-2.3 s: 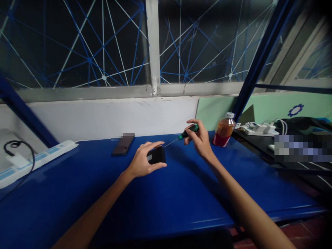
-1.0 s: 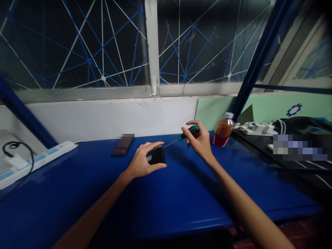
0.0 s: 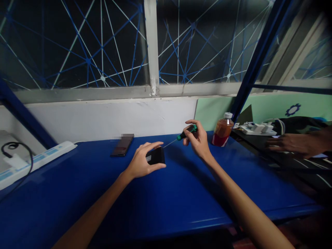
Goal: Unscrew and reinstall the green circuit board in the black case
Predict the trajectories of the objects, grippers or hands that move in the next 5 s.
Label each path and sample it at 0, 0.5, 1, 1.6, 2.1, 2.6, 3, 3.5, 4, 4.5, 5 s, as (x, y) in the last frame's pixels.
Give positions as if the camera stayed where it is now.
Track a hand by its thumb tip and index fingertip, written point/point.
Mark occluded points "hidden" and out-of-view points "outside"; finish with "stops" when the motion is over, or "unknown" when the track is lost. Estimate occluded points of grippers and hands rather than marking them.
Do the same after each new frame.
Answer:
black case with yellow-striped edge: (154, 158) (154, 158) (154, 158) (153, 157) (152, 157) (152, 157) (149, 163) (147, 166) stops
green and black screwdriver: (181, 136) (181, 136) (181, 136) (180, 136) (180, 136) (180, 137) (187, 139) (188, 138) (187, 138) (181, 142) (181, 142)
left hand: (165, 165)/(164, 144) (165, 164)/(164, 144) (165, 164)/(163, 143) (165, 164)/(163, 142) (164, 164)/(162, 143) (164, 163)/(162, 143) (165, 171)/(166, 149) (167, 175)/(170, 155) (168, 169)/(170, 156) (165, 162)/(167, 159) (166, 160)/(166, 162)
right hand: (186, 130)/(187, 124) (185, 132)/(187, 124) (183, 131)/(187, 124) (183, 130)/(186, 125) (181, 132)/(186, 127) (179, 133)/(186, 128) (187, 133)/(190, 129) (184, 137)/(186, 134) (184, 137)/(185, 134) (182, 136)/(185, 133) (182, 135)/(185, 133)

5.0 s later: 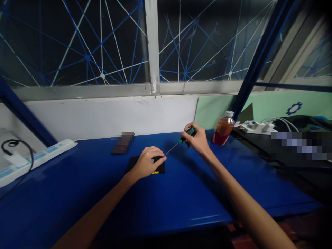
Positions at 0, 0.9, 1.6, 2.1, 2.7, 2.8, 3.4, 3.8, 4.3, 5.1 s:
black case with yellow-striped edge: (147, 165) (148, 165) (148, 164) (148, 163) (148, 157) stops
left hand: (166, 158)/(166, 160) (166, 157)/(164, 159) (166, 174)/(168, 154) (165, 172)/(167, 149) (160, 156)/(159, 141) stops
right hand: (182, 134)/(185, 131) (182, 133)/(185, 131) (183, 132)/(187, 129) (185, 131)/(188, 129) (184, 130)/(188, 128) (183, 130)/(188, 128) (185, 131)/(186, 127) (183, 129)/(187, 124) stops

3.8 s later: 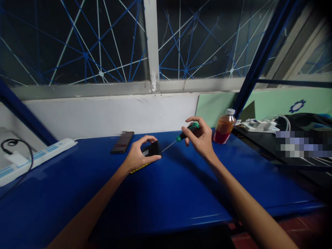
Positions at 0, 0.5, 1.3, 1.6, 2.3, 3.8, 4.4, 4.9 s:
left hand: (160, 155)/(158, 142) (159, 154)/(157, 141) (159, 154)/(157, 141) (159, 154)/(157, 141) (160, 154)/(158, 141) (160, 154)/(156, 144) (159, 155)/(154, 147) (159, 155)/(152, 149)
right hand: (183, 128)/(186, 122) (184, 128)/(187, 121) (186, 135)/(187, 122) (183, 132)/(187, 122) (184, 127)/(187, 125) stops

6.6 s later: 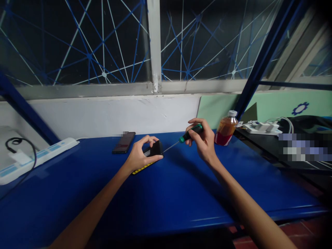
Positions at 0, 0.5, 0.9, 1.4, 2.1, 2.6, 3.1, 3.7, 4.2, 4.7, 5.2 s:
right hand: (190, 129)/(190, 123) (188, 130)/(190, 123) (188, 130)/(190, 124) (187, 130)/(191, 123) (187, 130)/(190, 123) (186, 131)/(190, 123) (185, 131)/(190, 123) (183, 132)/(190, 123) (183, 132)/(189, 124) (188, 126)/(194, 122) (187, 128)/(192, 123)

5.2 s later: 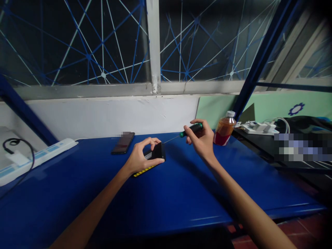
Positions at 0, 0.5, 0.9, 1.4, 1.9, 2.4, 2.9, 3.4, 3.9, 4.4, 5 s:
green and black screwdriver: (184, 133) (183, 134) (183, 134) (183, 135) (183, 137) (184, 153) stops
left hand: (163, 159)/(152, 152) (164, 161)/(153, 153) (165, 161)/(153, 154) (164, 160)/(152, 154) (163, 161)/(153, 155) (166, 169)/(158, 160) (165, 172)/(160, 161) (165, 173)/(162, 161) (166, 173)/(169, 152) (167, 172)/(167, 156) (167, 172)/(167, 158)
right hand: (186, 128)/(191, 124) (185, 129)/(191, 122) (184, 131)/(189, 122) (185, 130)/(188, 124) (184, 131)/(187, 131) (183, 152)/(189, 160) (183, 161)/(184, 155) (183, 160)/(187, 159) (181, 157)/(186, 160) (180, 157)/(184, 156) (181, 161)/(184, 156)

